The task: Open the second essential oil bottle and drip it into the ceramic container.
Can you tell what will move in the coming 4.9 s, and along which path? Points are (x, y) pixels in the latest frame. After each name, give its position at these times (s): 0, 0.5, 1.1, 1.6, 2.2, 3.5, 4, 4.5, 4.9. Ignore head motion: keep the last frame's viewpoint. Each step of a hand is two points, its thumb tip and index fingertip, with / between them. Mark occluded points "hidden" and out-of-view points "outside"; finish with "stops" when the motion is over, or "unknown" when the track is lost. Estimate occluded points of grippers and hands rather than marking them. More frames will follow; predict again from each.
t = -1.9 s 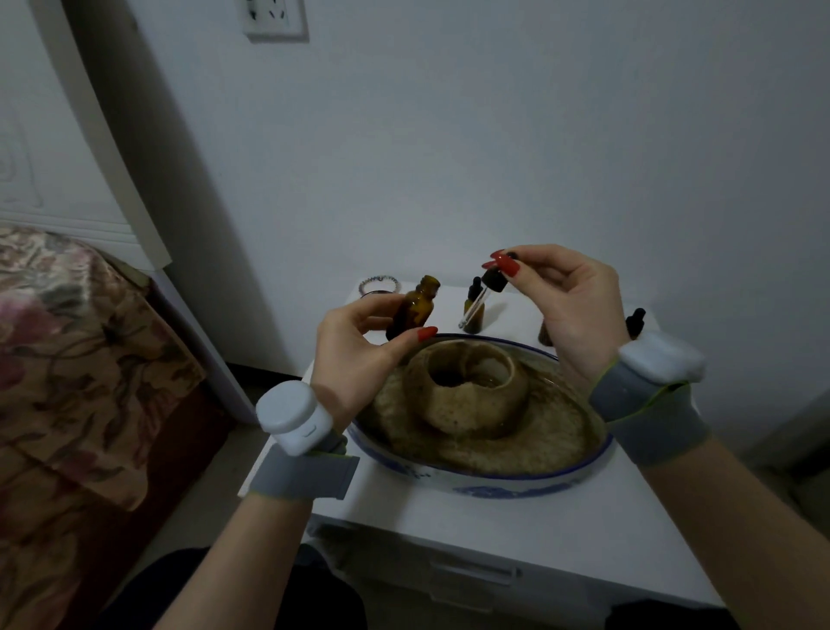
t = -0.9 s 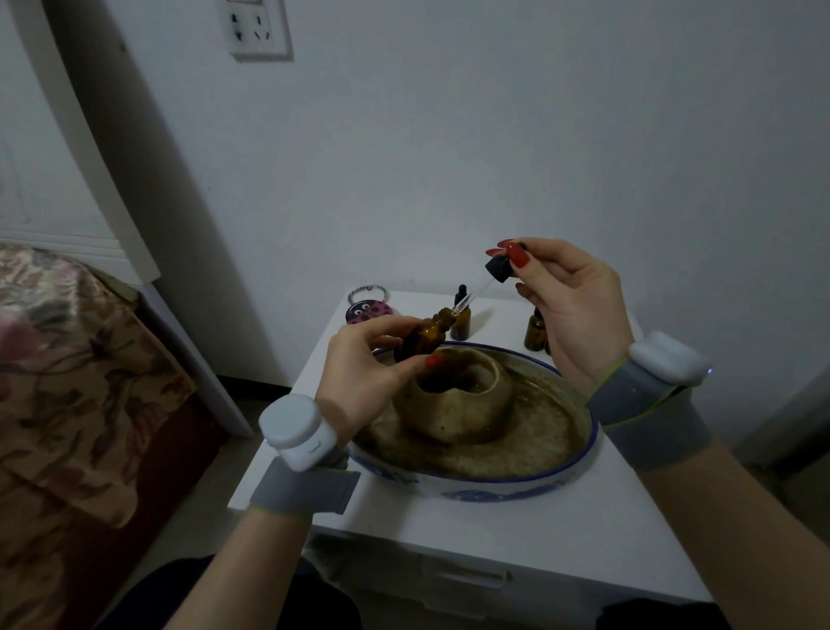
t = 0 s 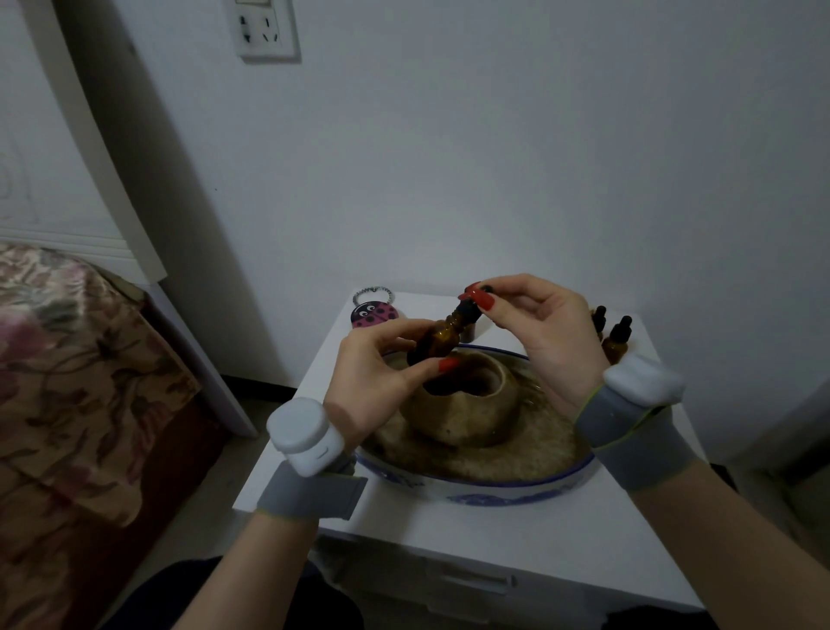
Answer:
black dropper cap with glass pipette: (468, 309) (468, 315) (471, 316) (481, 331) (473, 324) (479, 319) (482, 319) (478, 319) (481, 312)
left hand: (450, 360)/(446, 323) (455, 362)/(449, 324) (454, 364)/(449, 326) (455, 372)/(453, 335) (449, 366)/(445, 327) (454, 362)/(451, 323) (458, 362)/(454, 324) (455, 361)/(450, 327) (466, 359)/(463, 320)
right hand: (477, 295)/(475, 283) (473, 301)/(471, 281) (471, 331)/(459, 295) (466, 333)/(474, 331) (472, 336)/(456, 314) (467, 318)/(462, 280) (465, 311)/(485, 342) (467, 321)/(463, 314) (466, 312)/(470, 307)

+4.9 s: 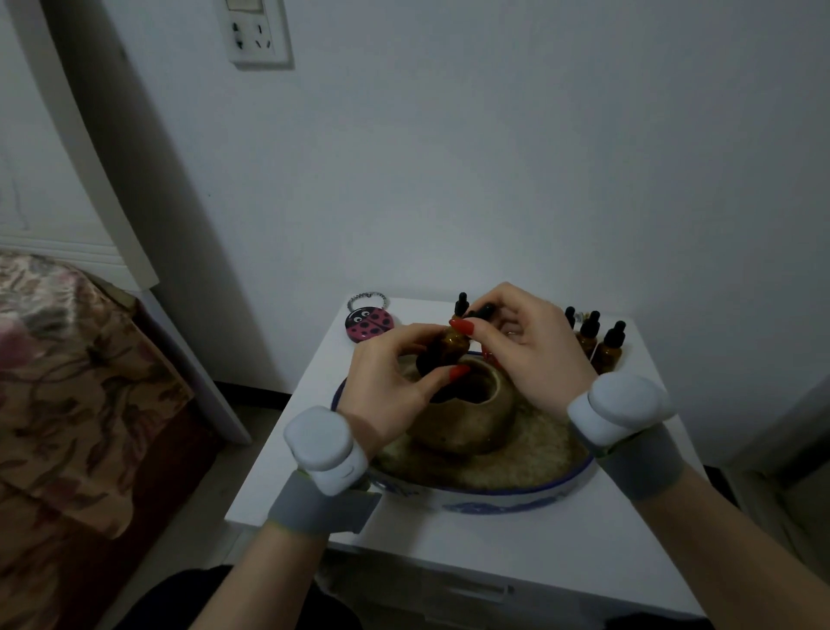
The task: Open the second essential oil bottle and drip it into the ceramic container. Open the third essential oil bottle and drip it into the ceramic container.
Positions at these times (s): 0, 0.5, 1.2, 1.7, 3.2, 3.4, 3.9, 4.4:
amber glass oil bottle: (442, 349) (468, 330) (506, 314) (494, 334) hidden hidden hidden (500, 333)
black dropper cap with glass pipette: (476, 318) (496, 298) (508, 286) (502, 306) hidden hidden hidden hidden
amber glass oil bottle: hidden hidden (546, 334) (546, 334) (544, 337) (544, 337) (548, 336) (536, 298)
black dropper cap with glass pipette: (549, 309) (549, 309) (549, 309) (549, 309) (547, 312) (549, 311) (551, 309) (543, 272)
left hand: (461, 366)/(458, 327) (486, 331)/(482, 298) (516, 311)/(510, 295) (509, 332)/(495, 306) (538, 349)/(535, 331) (538, 342)/(536, 330) (551, 340)/(535, 327) (536, 313)/(518, 292)
right hand: (460, 318)/(464, 314) (485, 305)/(483, 293) (575, 293)/(555, 307) (576, 287)/(557, 304) (607, 262)/(580, 286) (607, 262)/(578, 286) (615, 258)/(586, 281) (556, 291)/(554, 276)

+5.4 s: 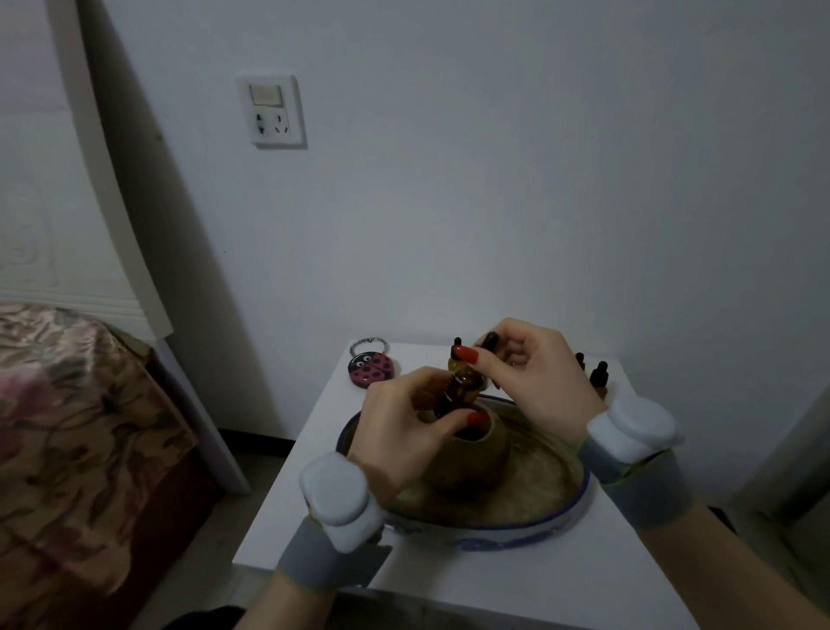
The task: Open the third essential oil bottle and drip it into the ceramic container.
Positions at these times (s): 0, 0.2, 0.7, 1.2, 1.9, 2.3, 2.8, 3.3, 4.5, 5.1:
amber glass oil bottle: (460, 388) (463, 395) (454, 403) (450, 407) (449, 404) (448, 401) (447, 400) (448, 400) (445, 400) (438, 396)
black dropper cap with glass pipette: (482, 349) (483, 357) (480, 369) (478, 378) (480, 372) (479, 367) (472, 368) (480, 364) (477, 364) (518, 331)
left hand: (479, 408)/(467, 376) (476, 415)/(473, 388) (463, 422)/(471, 393) (461, 424)/(467, 395) (456, 425)/(458, 393) (457, 421)/(454, 388) (458, 419)/(455, 386) (457, 419)/(454, 385) (453, 422)/(449, 387) (447, 421)/(439, 386)
right hand: (462, 349)/(468, 354) (463, 357)/(469, 360) (465, 370)/(471, 359) (463, 378)/(462, 376) (466, 373)/(466, 367) (470, 376)/(467, 349) (476, 358)/(476, 352) (486, 350)/(479, 346) (481, 348)/(478, 344) (522, 316)/(517, 310)

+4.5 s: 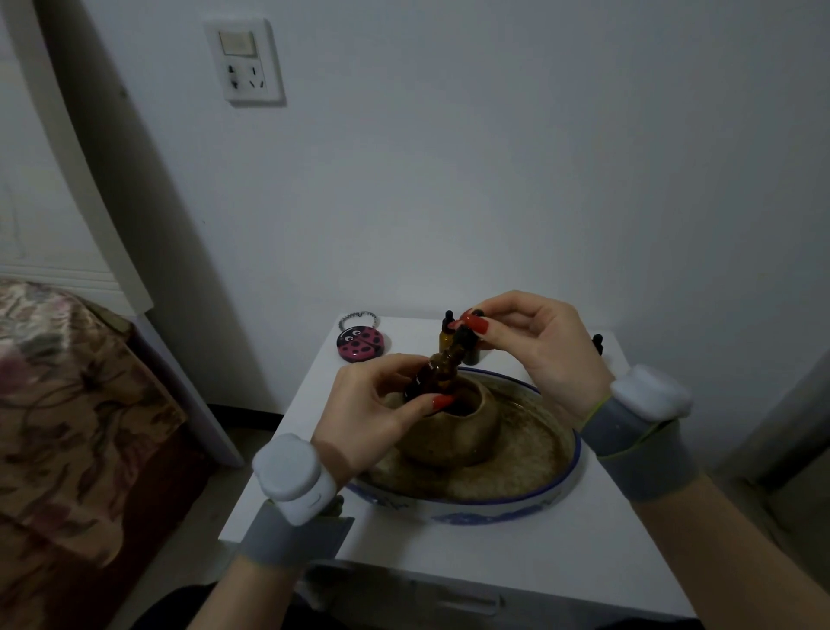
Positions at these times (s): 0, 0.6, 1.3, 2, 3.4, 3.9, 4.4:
amber glass oil bottle: (432, 375) (421, 371) (384, 354) (380, 356) (374, 357) stops
black dropper cap with glass pipette: (466, 336) (506, 301) (481, 310) (459, 318) (445, 326) stops
left hand: (442, 398)/(438, 361) (435, 396)/(427, 360) (397, 379)/(391, 349) (393, 378)/(385, 350) stops
right hand: (472, 320)/(469, 317) (515, 287)/(510, 280) (488, 298)/(489, 292) (461, 304)/(466, 299) (447, 311)/(451, 309) (445, 312)/(447, 310) (442, 312)/(444, 308)

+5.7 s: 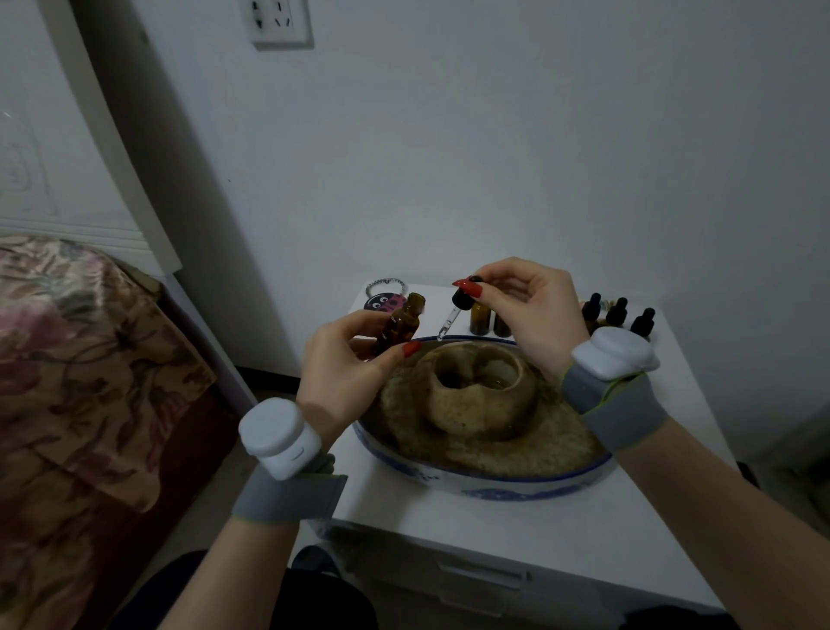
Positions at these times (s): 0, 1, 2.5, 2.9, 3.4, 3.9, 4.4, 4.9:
black dropper cap with glass pipette: (463, 299) (460, 300) (455, 307) (453, 307) (452, 309) (451, 311) (449, 314) (448, 317)
right hand: (467, 282)/(468, 282) (465, 283)/(466, 282) (459, 293)/(460, 290) (457, 293)/(459, 290) (456, 295)/(457, 292) (456, 297)/(456, 293) (454, 299)/(455, 294) (453, 304)/(452, 298)

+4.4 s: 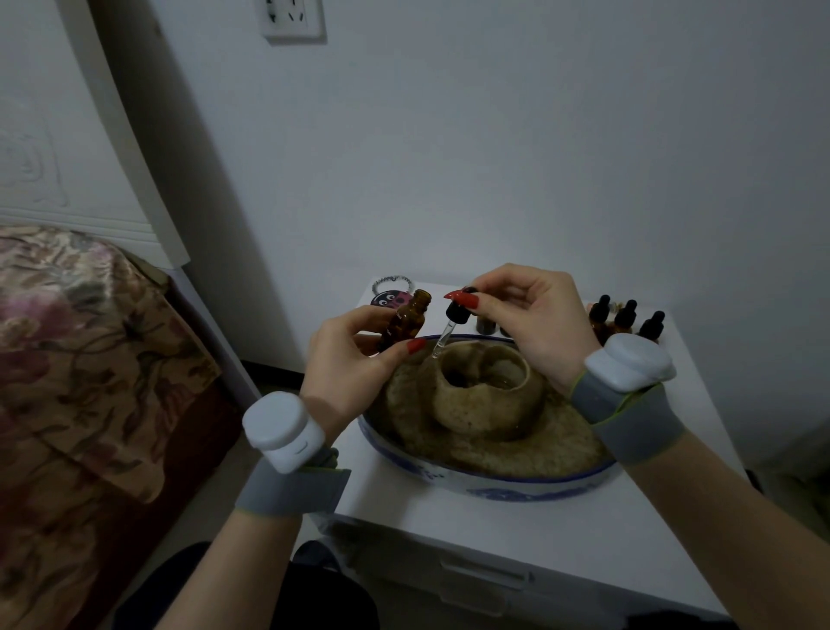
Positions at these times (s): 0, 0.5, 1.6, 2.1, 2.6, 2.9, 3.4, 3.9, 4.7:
black dropper cap with glass pipette: (458, 312) (457, 315) (459, 319) (460, 321) (464, 323) (468, 327) (471, 334) (465, 332) (469, 325)
right hand: (464, 297)/(465, 293) (462, 302)/(461, 296) (463, 305)/(463, 298) (464, 306)/(461, 300) (468, 308)/(465, 302) stops

